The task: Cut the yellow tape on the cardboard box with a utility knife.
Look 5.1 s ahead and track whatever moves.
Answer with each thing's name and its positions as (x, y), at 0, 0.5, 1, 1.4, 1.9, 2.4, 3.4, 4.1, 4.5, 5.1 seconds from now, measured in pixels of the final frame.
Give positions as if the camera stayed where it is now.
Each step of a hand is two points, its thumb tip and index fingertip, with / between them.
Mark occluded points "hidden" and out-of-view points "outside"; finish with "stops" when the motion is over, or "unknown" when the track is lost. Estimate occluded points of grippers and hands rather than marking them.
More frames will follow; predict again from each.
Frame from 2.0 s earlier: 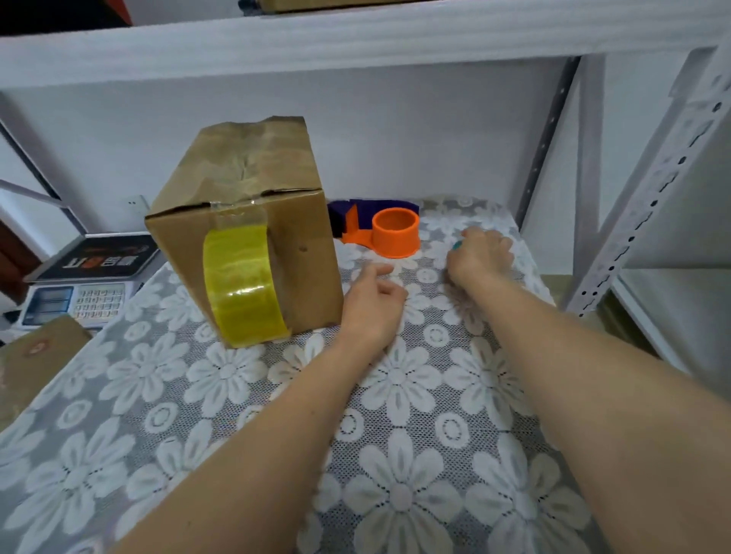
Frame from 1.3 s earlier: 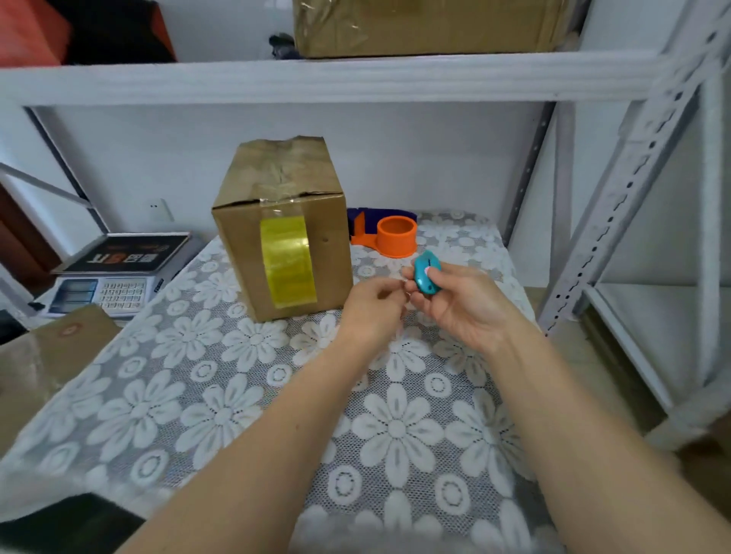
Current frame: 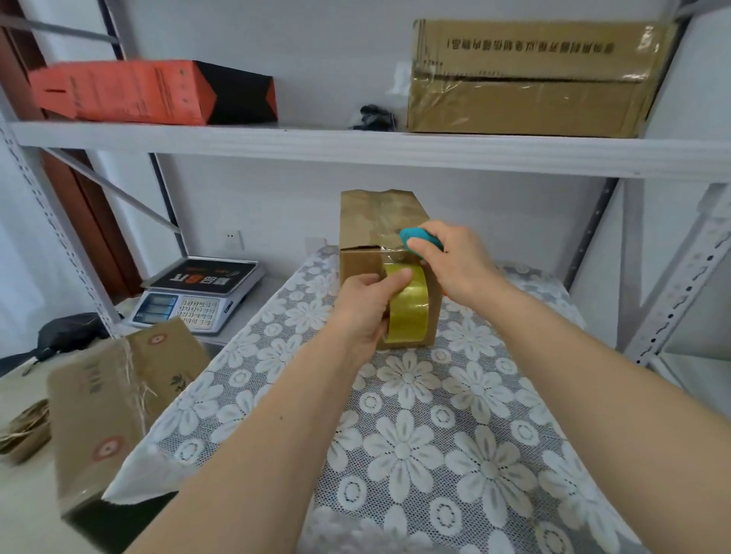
yellow tape roll: (407, 304) (404, 303) (403, 308) (403, 310) (403, 313) (403, 313) (403, 314) (404, 310) (399, 316) (416, 355)
small teal utility knife: (419, 238) (411, 246) (408, 254) (404, 255) (400, 256) (397, 259) (396, 260) (414, 260) (422, 261) (452, 294)
left hand: (412, 277)/(411, 284) (405, 269)/(394, 277) (405, 272)/(386, 273) (409, 267)/(391, 269) (407, 271)/(388, 272) (410, 270)/(393, 274) (411, 274)/(401, 281) (409, 276)/(402, 280) (409, 288)/(403, 291) (433, 356)/(414, 361)
right hand: (410, 235)/(405, 239) (400, 247)/(402, 245) (398, 251)/(397, 247) (397, 252)/(398, 251) (395, 251)/(397, 250) (394, 255)/(399, 252) (402, 253)/(408, 260) (419, 254)/(422, 260) (421, 259)/(427, 256) (447, 295)/(447, 280)

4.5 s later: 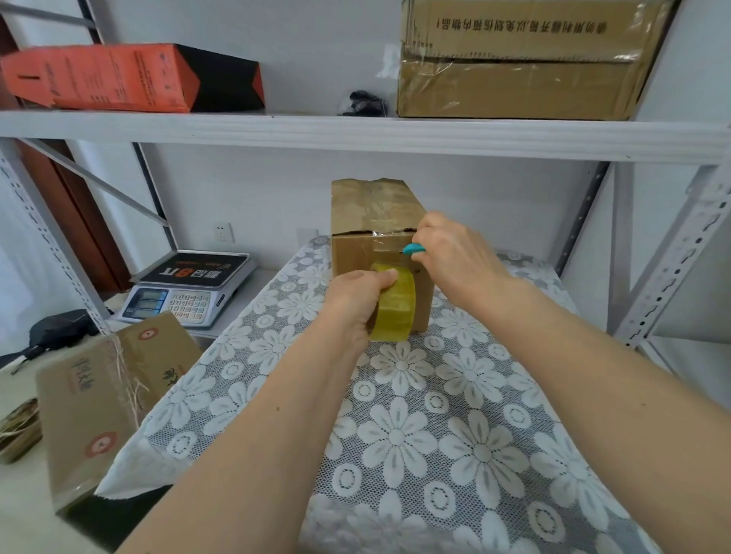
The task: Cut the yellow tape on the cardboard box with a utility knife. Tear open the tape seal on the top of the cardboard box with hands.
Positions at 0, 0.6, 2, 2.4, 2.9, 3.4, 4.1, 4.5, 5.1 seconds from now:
yellow tape roll: (392, 304) (409, 343) (383, 364) stops
small teal utility knife: (413, 248) (444, 281) (433, 360) stops
left hand: (401, 275)/(395, 278) (425, 343)/(407, 348) (375, 270)/(369, 218) (355, 253)/(371, 222) (358, 255)/(373, 224) (370, 247)/(375, 224) (378, 233)/(374, 227) (365, 229)/(374, 225) (361, 229)/(374, 224)
right hand: (413, 246)/(419, 243) (439, 281)/(439, 267) (400, 215)/(389, 220) (369, 237)/(385, 220) (364, 244)/(391, 220) (379, 240)/(389, 218) (390, 253)/(393, 219) (382, 247)/(393, 219) (361, 245)/(398, 220)

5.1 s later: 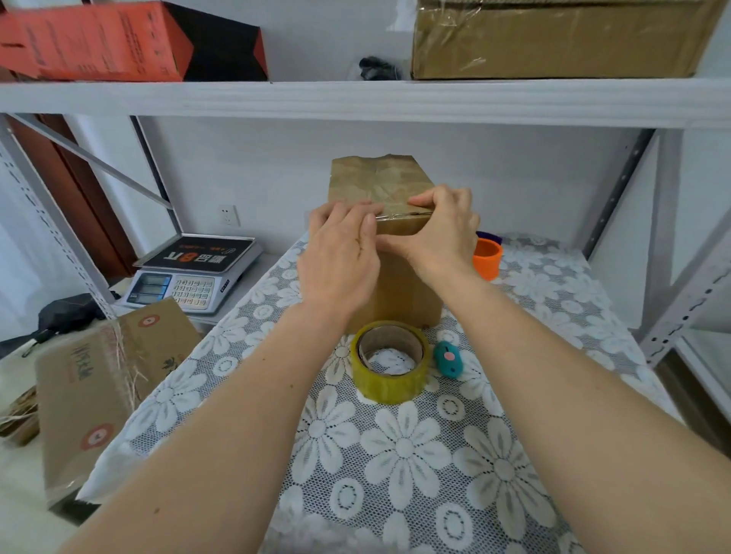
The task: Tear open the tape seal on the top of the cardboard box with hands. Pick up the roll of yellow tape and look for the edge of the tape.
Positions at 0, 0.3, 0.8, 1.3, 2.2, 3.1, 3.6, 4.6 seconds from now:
yellow tape roll: (389, 361) (389, 361) (389, 361) (396, 355) (443, 350) (434, 342) (437, 338) (440, 334)
left hand: (368, 209)/(383, 204) (368, 212)/(382, 202) (401, 290)/(389, 319) (417, 395)/(403, 371) (457, 405)/(441, 390) (446, 379)/(436, 375) (435, 384)/(429, 373) (440, 384)/(433, 376)
right hand: (368, 228)/(411, 199) (390, 234)/(407, 201) (466, 305)/(479, 336) (446, 361)/(434, 358) (437, 341)/(466, 281) (436, 338)/(415, 330) (430, 347)/(418, 325) (416, 341)/(413, 324)

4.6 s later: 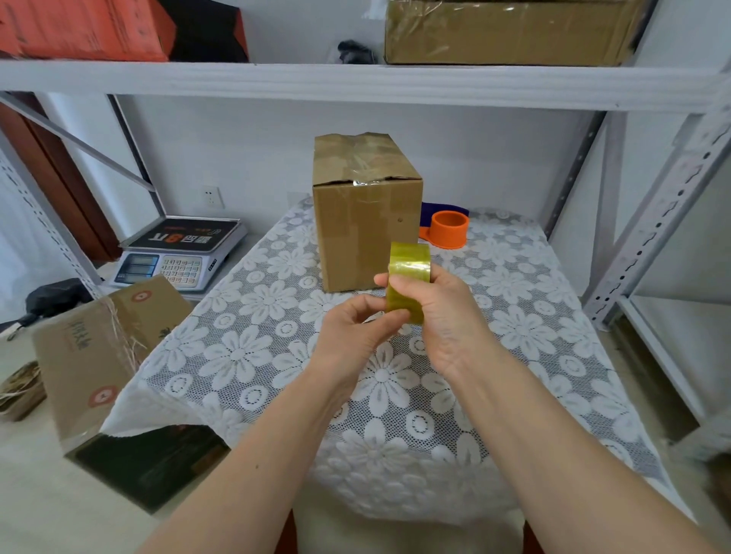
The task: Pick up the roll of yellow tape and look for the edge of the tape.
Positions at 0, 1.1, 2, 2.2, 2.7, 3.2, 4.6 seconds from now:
yellow tape roll: (409, 281) (404, 283) (382, 282) (382, 285) (384, 304) (388, 310) (415, 310)
left hand: (407, 317)/(402, 310) (395, 296)/(400, 299) (389, 261)/(368, 256) (382, 263)/(385, 260) (373, 265)/(368, 270) (376, 266)/(378, 268) (449, 346)/(428, 264)
right hand: (387, 280)/(385, 267) (418, 270)/(383, 271) (394, 290)/(374, 293) (389, 295)/(378, 306) (393, 290)/(375, 327) (408, 285)/(390, 341) (402, 278)/(404, 305)

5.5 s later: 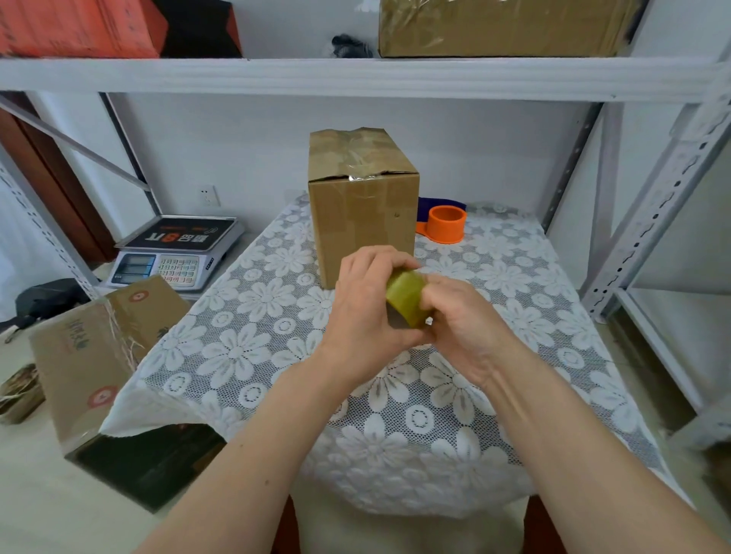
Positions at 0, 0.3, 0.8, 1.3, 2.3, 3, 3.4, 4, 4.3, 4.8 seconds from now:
yellow tape roll: (407, 299) (400, 300) (390, 279) (413, 296) (430, 298) (438, 298) (436, 304) (433, 296) (430, 302) (436, 303)
left hand: (436, 338)/(419, 268) (432, 338)/(409, 265) (394, 261)/(412, 276) (401, 276)/(426, 303) (417, 325)/(446, 291) (441, 317)/(446, 303) (437, 306)/(445, 302) (429, 295)/(442, 297) (427, 319)/(441, 298) (423, 305)/(440, 295)
right hand: (414, 312)/(397, 297) (413, 312)/(395, 310) (398, 322)/(375, 295) (421, 261)/(408, 291) (451, 263)/(420, 265) (460, 260)/(431, 267) (442, 269)/(421, 273) (436, 292)/(416, 271) (435, 313)/(414, 285) (454, 286)/(422, 288)

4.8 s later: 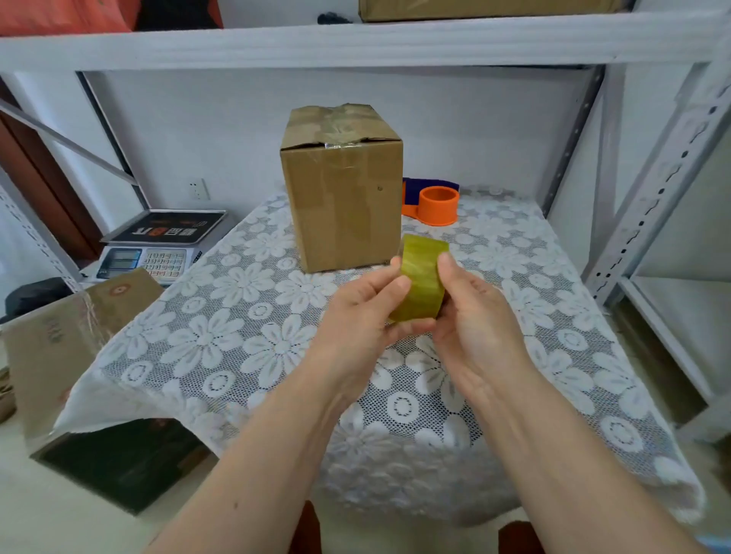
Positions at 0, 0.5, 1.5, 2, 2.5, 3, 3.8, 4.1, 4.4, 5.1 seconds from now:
yellow tape roll: (419, 278) (412, 283) (429, 288) (428, 296) (425, 293) (431, 288) (439, 292) (442, 289) (438, 290) (410, 325)
left hand: (405, 279)/(424, 269) (409, 289)/(414, 281) (426, 305)/(443, 272) (420, 305)/(435, 280) (410, 278)/(424, 272) (429, 303)/(430, 275) (444, 317)/(451, 296) (444, 316)/(448, 290) (440, 314)/(441, 291) (415, 271)/(396, 309)
right hand: (439, 257)/(403, 261) (425, 268)/(398, 263) (449, 263)/(428, 262) (444, 267)/(428, 269) (429, 270)/(417, 271) (441, 271)/(423, 263) (426, 296)/(426, 286) (426, 306)/(425, 284) (421, 291)/(422, 278) (419, 277)/(416, 283)

